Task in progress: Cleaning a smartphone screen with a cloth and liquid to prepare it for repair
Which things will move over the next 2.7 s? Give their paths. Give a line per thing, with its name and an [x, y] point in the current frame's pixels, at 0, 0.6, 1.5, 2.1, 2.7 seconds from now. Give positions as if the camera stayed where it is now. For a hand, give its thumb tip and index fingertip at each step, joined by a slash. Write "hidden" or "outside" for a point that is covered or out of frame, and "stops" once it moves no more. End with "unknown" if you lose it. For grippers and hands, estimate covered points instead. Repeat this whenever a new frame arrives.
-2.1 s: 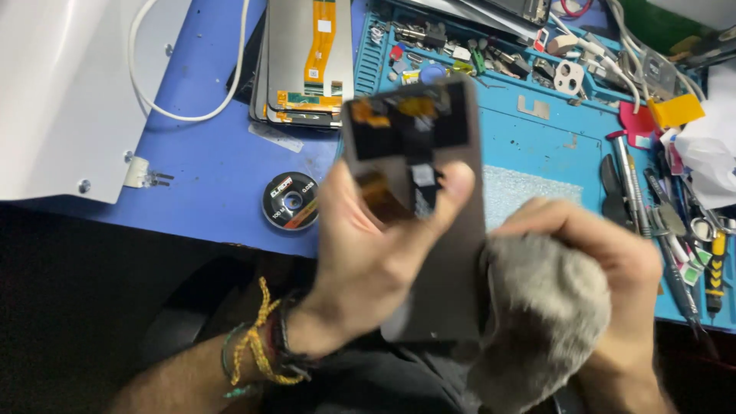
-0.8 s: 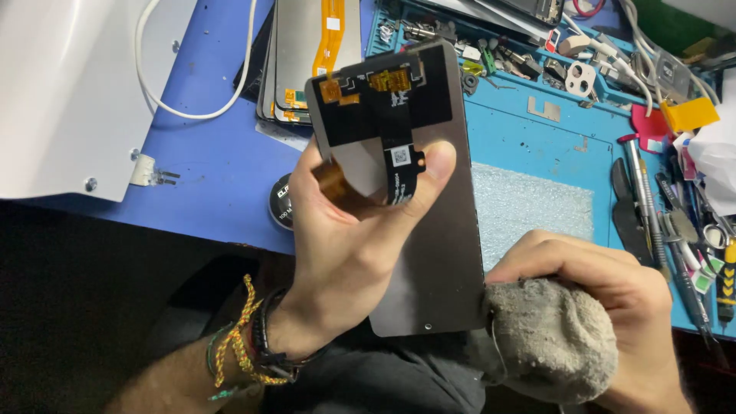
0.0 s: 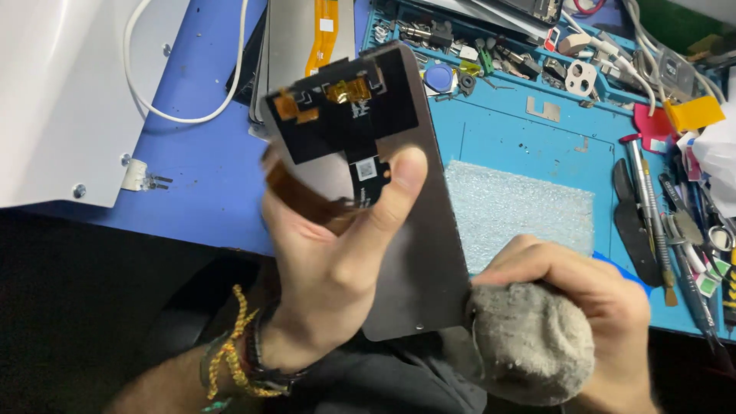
smartphone screen panel with orange flex cable: [374, 193] [360, 190] [480, 277] [412, 232] [465, 269]
gray cleaning cloth: [529, 343] [524, 336] [625, 275] [550, 346] [606, 296]
left hand: [428, 176]/[400, 169] [419, 175]/[375, 154] [519, 269]/[511, 265] [453, 201]/[430, 196] [506, 258]/[486, 258]
right hand: [497, 307]/[483, 285] [498, 305]/[478, 283] [578, 223]/[565, 213] [511, 296]/[491, 305] [571, 252]/[539, 241]

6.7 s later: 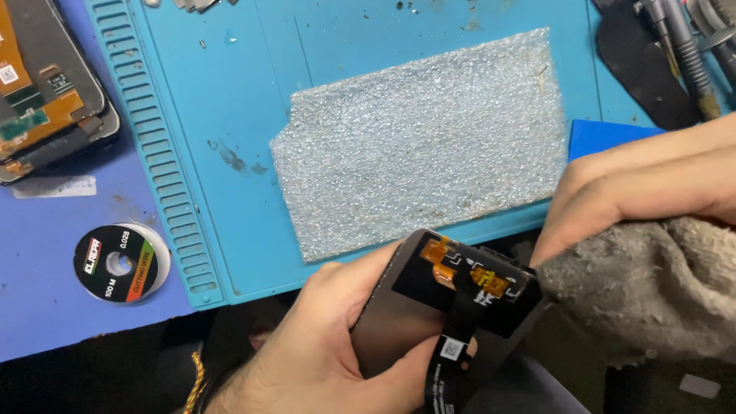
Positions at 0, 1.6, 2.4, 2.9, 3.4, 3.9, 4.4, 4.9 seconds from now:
smartphone screen panel with orange flex cable: [443, 328] [417, 319] [407, 329] [404, 327] [421, 332] [427, 351] stops
gray cleaning cloth: hidden hidden [602, 236] [594, 239] [639, 241] [606, 266] [642, 221] [629, 263]
left hand: [469, 331]/[458, 319] [450, 327]/[451, 281] [446, 322]/[452, 273] [439, 324]/[445, 284] [463, 339]/[469, 308] [467, 350]/[469, 328] [458, 347]/[476, 317] [458, 348]/[453, 338]

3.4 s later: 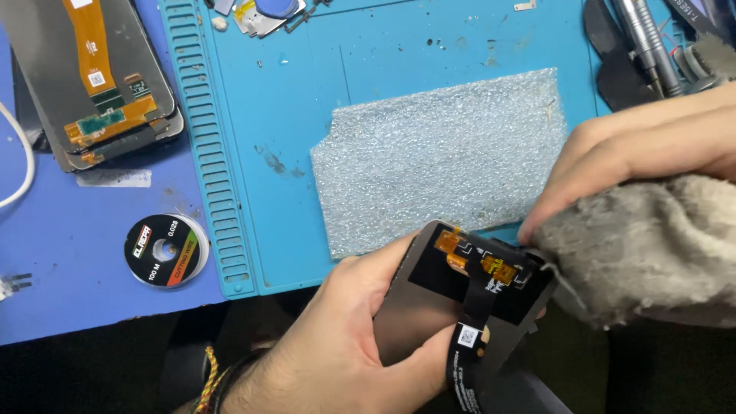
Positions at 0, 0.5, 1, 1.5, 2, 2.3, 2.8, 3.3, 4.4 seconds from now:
smartphone screen panel with orange flex cable: [449, 316] [454, 335] [457, 332] [457, 336] [453, 327] [454, 328] [449, 320] stops
gray cleaning cloth: [642, 251] [612, 274] [642, 244] [630, 284] [620, 280] [610, 276] [598, 264] [596, 266] [640, 252]
left hand: [488, 321]/[492, 297] [490, 334]/[492, 315] [481, 333]/[497, 307] [480, 334]/[476, 324] [466, 327]/[477, 313] [472, 325]/[480, 309] [472, 321]/[485, 292] [467, 322]/[493, 295] [489, 318]/[484, 300]
right hand: [643, 235]/[539, 219] [640, 218]/[538, 204] [545, 174]/[500, 171] [533, 190]/[490, 184] [527, 191]/[485, 183] [529, 191]/[486, 182] [532, 205]/[487, 193] [536, 218]/[490, 202] [671, 202]/[546, 170]

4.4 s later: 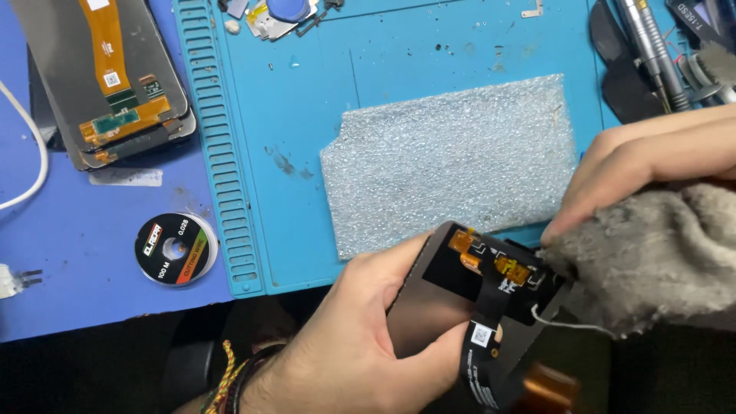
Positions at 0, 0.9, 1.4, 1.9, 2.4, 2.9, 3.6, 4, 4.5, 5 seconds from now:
smartphone screen panel with orange flex cable: [462, 322] [457, 317] [468, 344] [304, 178] [200, 213] [174, 218] [182, 226] [206, 224] [191, 214] [193, 219]
gray cleaning cloth: [646, 255] [646, 260] [642, 294] [550, 347] [537, 322] [495, 327] [491, 336] [489, 328] [528, 336] [495, 355]
left hand: [499, 319]/[493, 301] [492, 316]/[487, 285] [476, 345]/[469, 258] [249, 268]/[320, 170] [192, 234]/[226, 160] [201, 236]/[241, 184] [226, 257]/[216, 172] [251, 259]/[249, 208] [175, 245]/[174, 155] [210, 258]/[184, 161]
right hand: [679, 206]/[553, 174] [709, 287]/[590, 217] [590, 293]/[560, 283] [510, 331]/[506, 296] [469, 288]/[445, 254] [428, 304]/[430, 283] [427, 286]/[427, 263] [426, 291]/[425, 265] [463, 290]/[443, 269] [432, 330]/[422, 285]

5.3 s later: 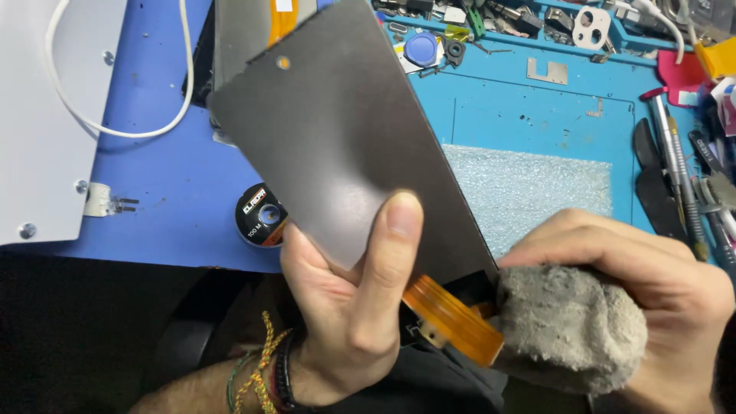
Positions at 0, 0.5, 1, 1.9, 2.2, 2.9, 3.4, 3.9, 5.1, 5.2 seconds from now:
smartphone screen panel with orange flex cable: [362, 178] [361, 181] [367, 191] [512, 243] [491, 215] stops
gray cleaning cloth: [570, 328] [561, 320] [566, 343] [658, 282] [641, 260] outside outside outside outside hidden
left hand: [409, 208]/[383, 157] [403, 203]/[384, 149] [414, 218]/[397, 181] [342, 231]/[270, 118] [454, 282]/[426, 239] outside/[599, 407] outside/[399, 282] outside unknown
right hand: [520, 289]/[507, 269] [514, 285]/[495, 276] [528, 297]/[506, 286] [602, 259]/[574, 221] [648, 248]/[635, 180] outside/[588, 351] outside/[395, 252] outside unknown

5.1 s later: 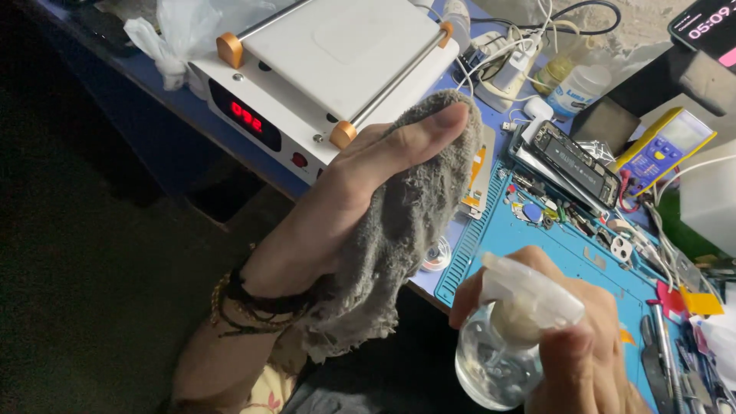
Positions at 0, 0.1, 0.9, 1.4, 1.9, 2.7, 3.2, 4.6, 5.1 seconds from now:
smartphone screen panel with orange flex cable: [552, 325] [552, 325] [552, 325] [552, 325] [552, 325] [552, 325] [552, 325] [547, 308] [530, 268]
gray cleaning cloth: [397, 224] [399, 225] [410, 233] [487, 264] [501, 317] outside outside outside outside
clear spray bottle: [509, 339] [514, 340] [509, 75] [494, 95] [494, 95] [494, 95] [494, 95] [494, 95] hidden
left hand: [432, 126]/[475, 105] [452, 125]/[464, 129] [457, 185]/[401, 200] [549, 227]/[486, 256] [570, 259]/[583, 284] [615, 363]/[620, 332] outside [648, 297]/[557, 217] [578, 260]/[566, 241]
right hand: [567, 314]/[465, 328] [585, 321]/[471, 329] [543, 28]/[554, 18] [525, 150]/[609, 79] [547, 336]/[553, 332] outside/[641, 394] unknown

